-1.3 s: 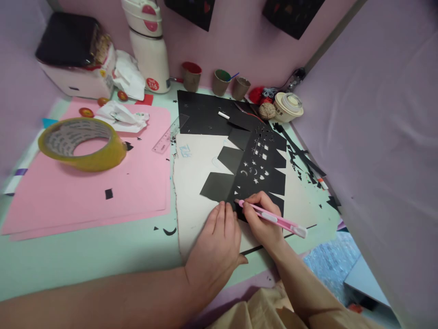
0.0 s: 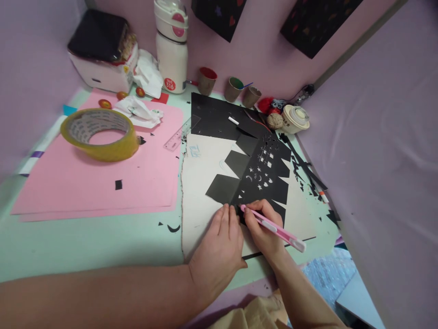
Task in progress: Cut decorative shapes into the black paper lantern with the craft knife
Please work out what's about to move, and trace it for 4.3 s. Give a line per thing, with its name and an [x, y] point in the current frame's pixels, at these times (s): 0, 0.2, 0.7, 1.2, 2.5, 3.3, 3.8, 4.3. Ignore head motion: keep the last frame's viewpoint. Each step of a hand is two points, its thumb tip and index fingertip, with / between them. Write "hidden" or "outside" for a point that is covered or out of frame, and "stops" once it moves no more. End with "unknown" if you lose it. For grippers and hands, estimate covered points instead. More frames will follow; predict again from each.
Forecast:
pink craft knife: [273, 228] [273, 228] [272, 231] [272, 235] [272, 230] [269, 242] [271, 240] [268, 237]
right hand: [246, 209]/[247, 213] [246, 209]/[247, 213] [245, 212]/[246, 215] [246, 214]/[247, 218] [246, 212]/[247, 215] [246, 215]/[246, 223] [244, 215]/[246, 221] [243, 214]/[243, 217]

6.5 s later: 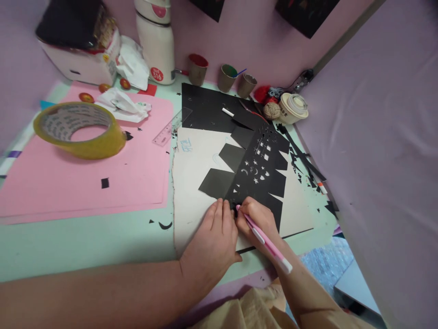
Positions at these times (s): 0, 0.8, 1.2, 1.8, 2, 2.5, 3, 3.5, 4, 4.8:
pink craft knife: [264, 238] [281, 213] [279, 210] [289, 211] [287, 211] [287, 211] [284, 211] [280, 211] [274, 212] [283, 211]
black paper lantern cutout: [252, 168] [255, 170] [258, 168] [264, 171] stops
left hand: [240, 254]/[233, 210] [241, 228]/[241, 197] [229, 177]/[218, 155] [244, 218]/[230, 224] [250, 228]/[243, 226] [239, 212]/[237, 206] [250, 217]/[238, 201] [240, 210]/[235, 196] [238, 207]/[235, 195] [240, 205]/[239, 180]
right hand: [240, 210]/[242, 220] [253, 197]/[256, 202] [253, 197]/[256, 202] [270, 192]/[265, 189] [267, 194]/[261, 192] [264, 195]/[259, 195] [262, 195]/[258, 198] [259, 197]/[258, 204] [254, 199]/[253, 206] [260, 198]/[259, 205]

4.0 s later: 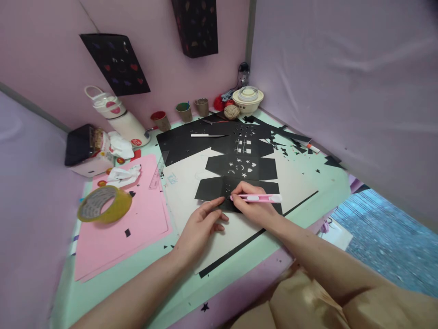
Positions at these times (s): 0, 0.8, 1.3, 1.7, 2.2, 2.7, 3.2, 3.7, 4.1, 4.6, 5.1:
pink craft knife: [255, 197] [260, 194] [259, 196] [260, 195] [256, 201] [255, 206] [253, 216] [254, 225] [255, 225] [256, 215] [261, 194]
left hand: [221, 209]/[222, 198] [222, 206]/[218, 185] [222, 205]/[220, 188] [217, 209]/[221, 190] [209, 210]/[219, 200] [215, 218]/[221, 207] [213, 228]/[223, 210] [213, 235]/[224, 211] [213, 234]/[224, 211] [209, 217]/[217, 203] [206, 202]/[202, 180]
right hand: [234, 196]/[235, 201] [237, 192]/[239, 198] [235, 195]/[236, 200] [236, 194]/[236, 199] [233, 199]/[234, 205] [232, 203]/[231, 207] [229, 207]/[228, 210] [231, 210]/[228, 215] [231, 210]/[231, 216] [231, 206]/[230, 208] [236, 191]/[239, 195]

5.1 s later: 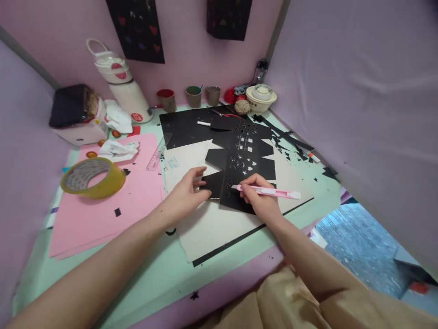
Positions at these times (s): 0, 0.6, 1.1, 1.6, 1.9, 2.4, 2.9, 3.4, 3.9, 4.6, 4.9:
pink craft knife: [267, 191] [270, 189] [269, 188] [273, 188] [285, 200] [274, 206] [262, 221] [260, 221] [262, 217] [265, 217] [272, 215]
black paper lantern cutout: [240, 164] [245, 165] [253, 165] [255, 171] [256, 168] [238, 180] [241, 182] [241, 175] [240, 175] [251, 188] [253, 188]
left hand: [209, 191]/[207, 169] [218, 200]/[215, 200] [220, 211]/[216, 202] [228, 190]/[227, 188] [222, 183]/[220, 177] [197, 190]/[197, 182] [200, 192]/[199, 183] [201, 180]/[200, 173] [196, 181]/[193, 175] [159, 183]/[153, 179] [156, 183]/[146, 178]
right hand: [242, 184]/[244, 189] [245, 183]/[247, 188] [248, 183]/[248, 188] [253, 184]/[252, 188] [270, 185]/[263, 184] [256, 198]/[250, 197] [245, 209]/[234, 195] [243, 208]/[234, 198] [245, 203]/[236, 194] [248, 203]/[239, 195] [256, 199]/[247, 190]

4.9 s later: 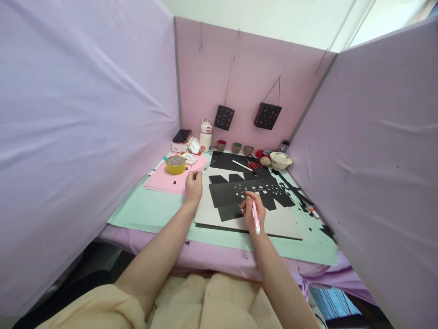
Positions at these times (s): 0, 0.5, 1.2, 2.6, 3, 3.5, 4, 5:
pink craft knife: [255, 215] [264, 191] [242, 183] [244, 185] [244, 195] [245, 198] [245, 191] [246, 187]
left hand: [203, 171]/[199, 169] [239, 218]/[234, 203] [240, 233]/[236, 210] [239, 230]/[235, 209] [240, 231]/[235, 210] [238, 228]/[234, 212] [238, 229]/[234, 212] [239, 231]/[235, 211]
right hand: [247, 197]/[245, 194] [249, 182]/[245, 183] [228, 185]/[231, 187] [231, 187]/[234, 189] [231, 195]/[231, 193] [231, 195]/[233, 197] [231, 192]/[231, 190] [232, 189]/[233, 190]

